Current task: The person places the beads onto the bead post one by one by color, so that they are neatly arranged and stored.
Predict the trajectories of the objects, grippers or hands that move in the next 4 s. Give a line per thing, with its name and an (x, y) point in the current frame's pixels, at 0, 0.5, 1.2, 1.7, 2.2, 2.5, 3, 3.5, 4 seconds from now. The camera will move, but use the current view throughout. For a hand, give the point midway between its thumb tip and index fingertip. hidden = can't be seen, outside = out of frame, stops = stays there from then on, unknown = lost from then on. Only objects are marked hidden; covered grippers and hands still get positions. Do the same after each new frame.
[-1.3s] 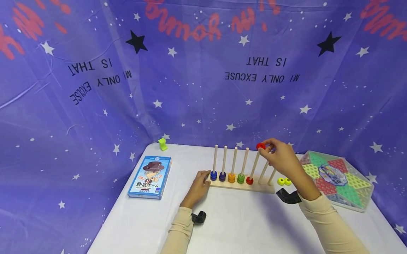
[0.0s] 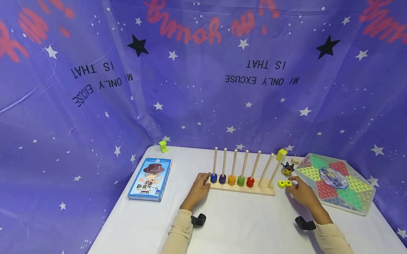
yellow bead: (288, 183) (294, 179) (274, 149) (254, 180) stops
yellow bead: (281, 183) (281, 183) (281, 183) (281, 183) (281, 183) (281, 184) (289, 171) (284, 147) (273, 152)
right hand: (288, 184) (293, 179) (275, 151) (272, 151) (289, 163) (280, 184) (288, 171) (283, 148) (272, 153)

